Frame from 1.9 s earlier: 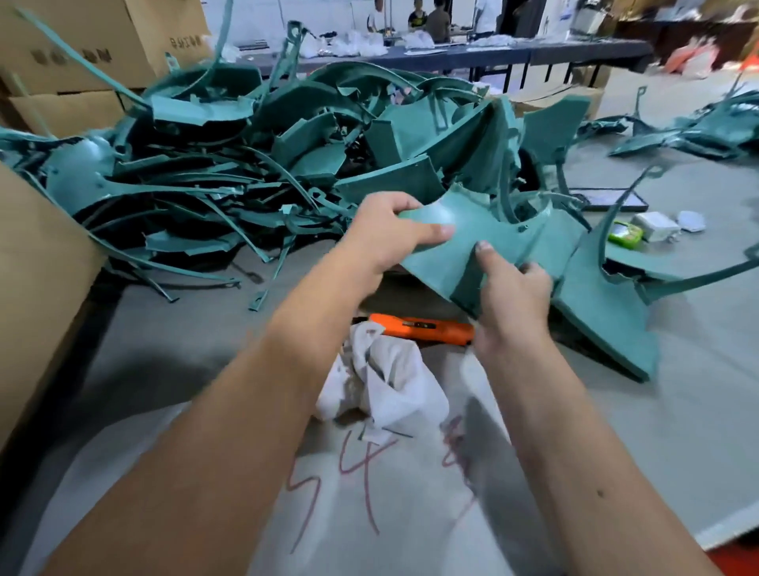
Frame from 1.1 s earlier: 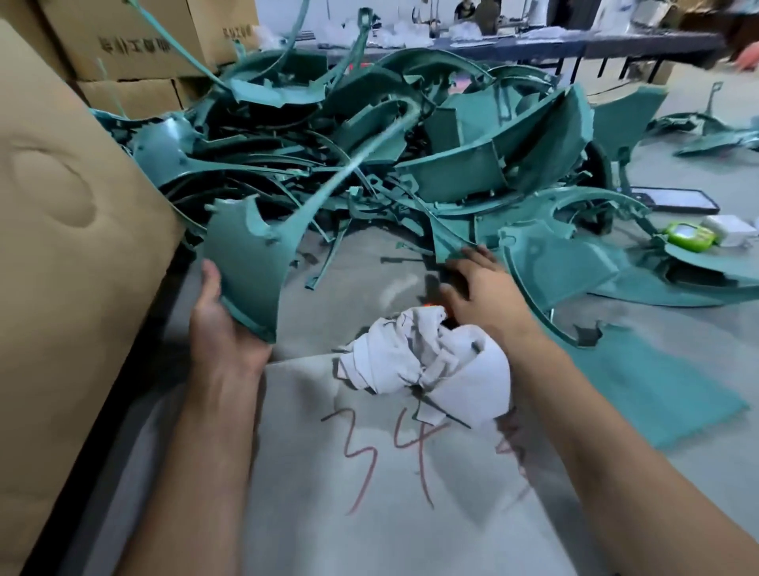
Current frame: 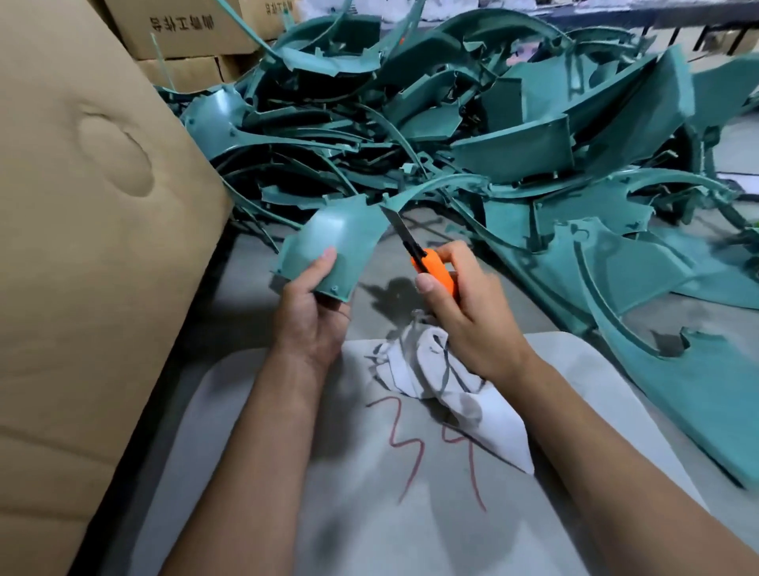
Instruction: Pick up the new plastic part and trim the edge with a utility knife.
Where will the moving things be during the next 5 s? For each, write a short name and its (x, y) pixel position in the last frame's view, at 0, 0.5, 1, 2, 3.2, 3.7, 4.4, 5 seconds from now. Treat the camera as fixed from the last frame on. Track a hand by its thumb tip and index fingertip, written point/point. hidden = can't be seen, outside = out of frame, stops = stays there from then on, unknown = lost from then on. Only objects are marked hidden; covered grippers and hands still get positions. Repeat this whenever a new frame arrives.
teal plastic part with long curved arm: (342, 241) (344, 240) (347, 240) (329, 243) (350, 241) (326, 239) (353, 279) (357, 290)
orange utility knife: (434, 270) (404, 285) (412, 282) (545, 231) (531, 227) (518, 228) (448, 261) (457, 268)
left hand: (339, 252)/(333, 234) (344, 251)/(343, 237) (343, 252)/(341, 240) (325, 259)/(321, 237) (337, 260)/(340, 228) (328, 266)/(306, 230) (329, 258)/(339, 272) (326, 259)/(339, 263)
right hand: (419, 273)/(420, 279) (401, 290)/(418, 307) (406, 286)/(420, 298) (544, 229)/(542, 257) (521, 228)/(522, 265) (505, 230)/(504, 260) (434, 269)/(450, 296) (442, 278)/(455, 293)

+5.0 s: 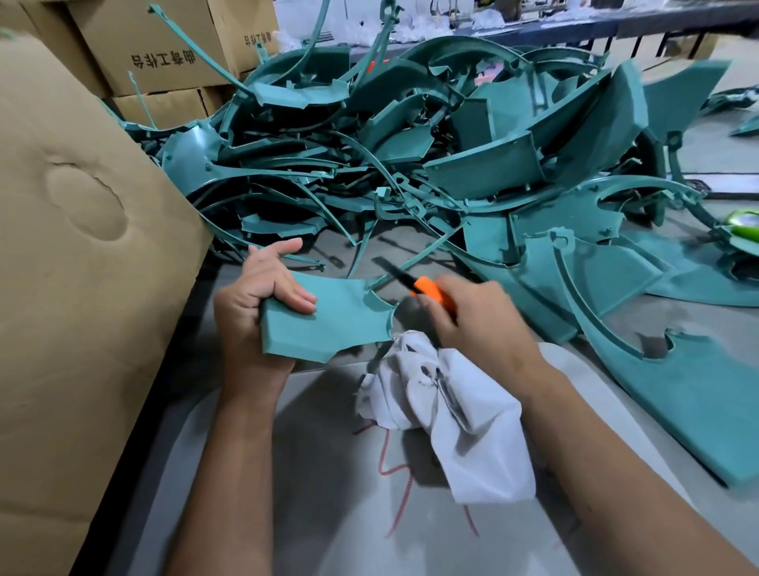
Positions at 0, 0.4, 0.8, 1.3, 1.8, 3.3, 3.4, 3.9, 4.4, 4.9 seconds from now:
teal plastic part with long curved arm: (336, 316) (325, 314) (313, 311) (308, 320) (315, 305) (304, 313) (302, 313) (293, 318) (296, 320) (289, 312)
orange utility knife: (429, 290) (461, 280) (478, 258) (478, 269) (429, 277) (416, 311) (417, 305) (413, 319) (412, 318) (417, 300)
right hand: (422, 297)/(436, 310) (457, 282)/(471, 301) (475, 260)/(492, 280) (471, 270)/(491, 292) (426, 283)/(443, 309) (404, 303)/(417, 344) (407, 300)/(421, 336) (403, 321)/(433, 348) (403, 325)/(435, 352) (407, 305)/(428, 336)

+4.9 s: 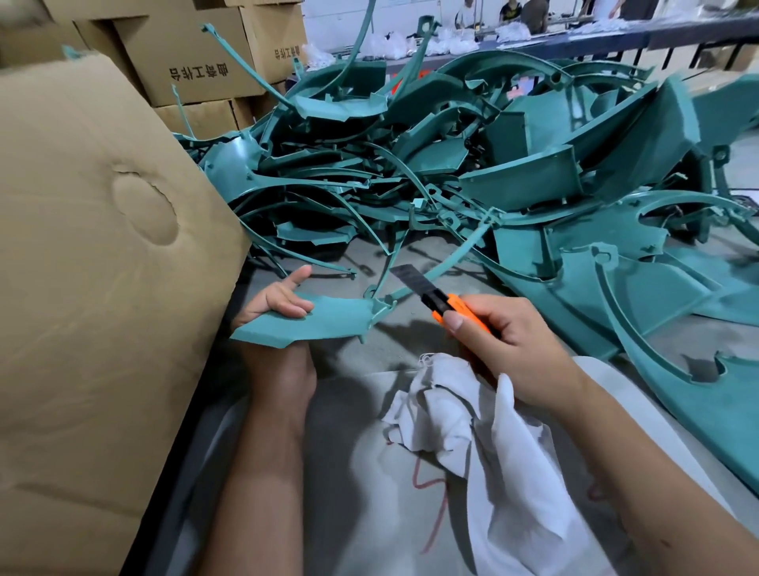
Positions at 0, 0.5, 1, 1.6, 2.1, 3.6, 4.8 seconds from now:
teal plastic part with long curved arm: (328, 319) (331, 319) (335, 319) (327, 318) (337, 316) (386, 276) (389, 277)
orange utility knife: (455, 312) (437, 325) (435, 325) (434, 339) (429, 325) (457, 295) (469, 279)
left hand: (310, 282)/(312, 308) (293, 301)/(302, 292) (298, 307)/(315, 289) (296, 303)/(307, 285) (305, 304)/(311, 300) (371, 295)/(380, 269) (384, 288)/(388, 282)
right hand: (446, 317)/(466, 349) (427, 330)/(445, 356) (428, 329)/(456, 360) (422, 343)/(455, 368) (418, 331)/(440, 357) (452, 291)/(473, 321) (462, 279)/(486, 309)

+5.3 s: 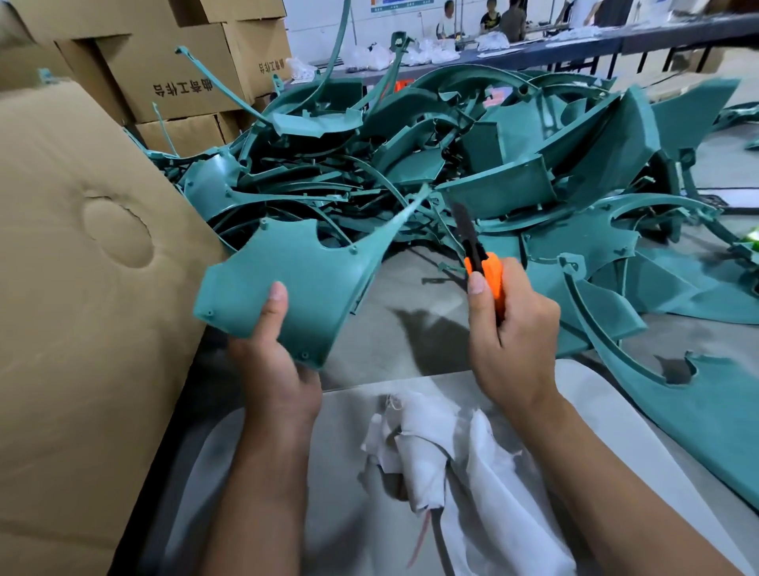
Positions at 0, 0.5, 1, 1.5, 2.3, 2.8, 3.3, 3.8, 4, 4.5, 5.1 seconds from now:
teal plastic part with long curved arm: (302, 283) (351, 267) (398, 274) (378, 300) (337, 280) (367, 307) (364, 283) (375, 243) (378, 240) (365, 238) (345, 281)
orange utility knife: (485, 273) (454, 300) (478, 291) (473, 285) (437, 347) (461, 301) (429, 319) (467, 306) (457, 310) (485, 291) (426, 338)
left hand: (279, 285)/(263, 271) (358, 290)/(372, 266) (373, 289)/(393, 277) (354, 307)/(328, 293) (286, 282)/(288, 271) (325, 296)/(329, 287) (342, 294)/(329, 290) (357, 258)/(340, 261) (363, 258)/(346, 261) (344, 255)/(330, 257) (312, 292)/(313, 286)
right hand: (484, 272)/(494, 301) (415, 321)/(427, 307) (437, 304)/(453, 299) (453, 286)/(467, 307) (412, 348)/(451, 370) (442, 296)/(475, 332) (419, 319)/(439, 340) (455, 303)/(467, 315) (447, 309)/(463, 320) (478, 287)/(488, 306) (416, 338)/(423, 349)

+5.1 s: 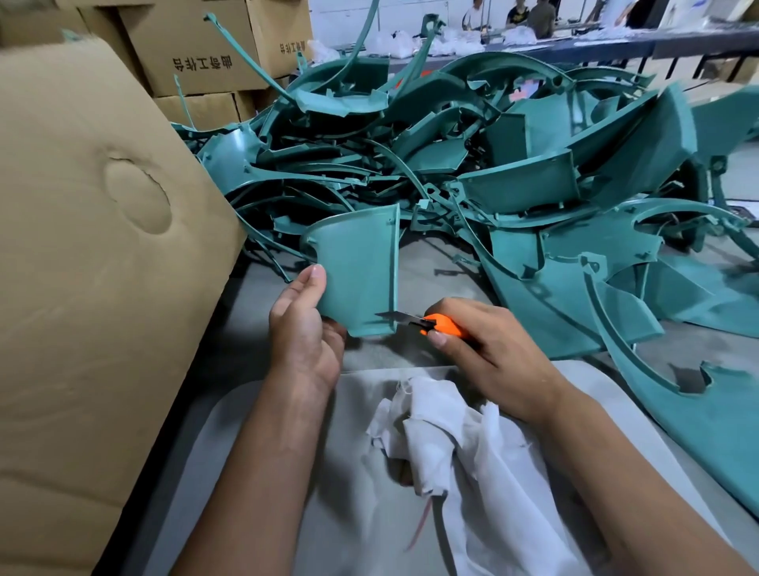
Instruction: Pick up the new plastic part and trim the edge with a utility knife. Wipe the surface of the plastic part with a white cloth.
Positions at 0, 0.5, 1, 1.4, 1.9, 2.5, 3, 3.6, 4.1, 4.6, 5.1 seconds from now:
teal plastic part with long curved arm: (359, 265) (379, 299) (328, 334) (365, 329) (349, 387) (314, 305) (323, 297) (388, 318) (395, 274) (412, 247) (418, 271)
orange utility knife: (440, 327) (506, 272) (502, 274) (448, 327) (521, 271) (552, 379) stops
white cloth: (465, 463) (465, 463) (465, 463) (465, 463) (465, 463) (465, 463) (457, 379) (448, 346) (444, 347) (451, 342) (494, 327)
left hand: (326, 273)/(326, 268) (345, 285)/(350, 269) (305, 285)/(315, 262) (343, 286)/(356, 276) (360, 329)/(375, 309) (293, 287)/(306, 258) (291, 279)/(301, 255) (370, 295)/(360, 269) (371, 281)/(360, 247) (408, 278)/(399, 254) (407, 301)/(408, 266)
right hand: (430, 326)/(435, 338) (497, 271)/(513, 301) (495, 270)/(502, 309) (429, 315)/(457, 345) (513, 261)/(532, 308) (428, 422)/(394, 366) (453, 340)/(429, 317) (461, 276)/(432, 275) (441, 296)/(445, 321) (457, 280)/(452, 309) (502, 259)/(474, 266)

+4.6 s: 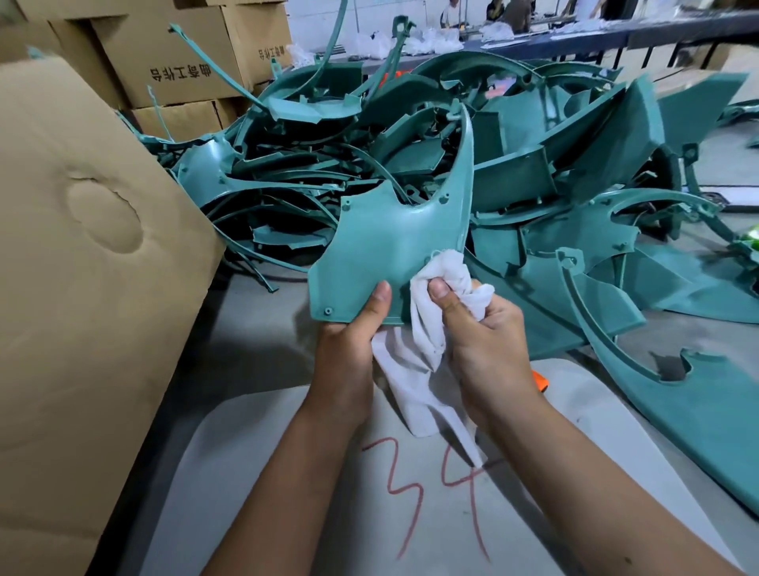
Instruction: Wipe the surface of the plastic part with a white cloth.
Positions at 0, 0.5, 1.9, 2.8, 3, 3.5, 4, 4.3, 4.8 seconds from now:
teal plastic part with long curved arm: (389, 252) (395, 276) (346, 260) (406, 311) (394, 312) (392, 308) (394, 297) (338, 300) (327, 299)
white cloth: (433, 344) (473, 327) (440, 322) (469, 411) (446, 418) (429, 411) (421, 403) (413, 446) (419, 446)
left hand: (385, 283)/(376, 259) (384, 307)/(385, 271) (334, 270)/(334, 259) (374, 295)/(392, 295) (367, 291)/(381, 291) (360, 291)/(368, 289) (369, 288)/(395, 307) (313, 282)/(332, 291) (312, 283)/(333, 298)
right hand: (435, 283)/(433, 311) (478, 259)/(452, 268) (468, 268)/(449, 281) (418, 330)/(417, 336) (411, 325)/(389, 346) (401, 347)/(381, 344) (384, 338)/(389, 351) (365, 417)/(388, 425) (372, 422)/(373, 424)

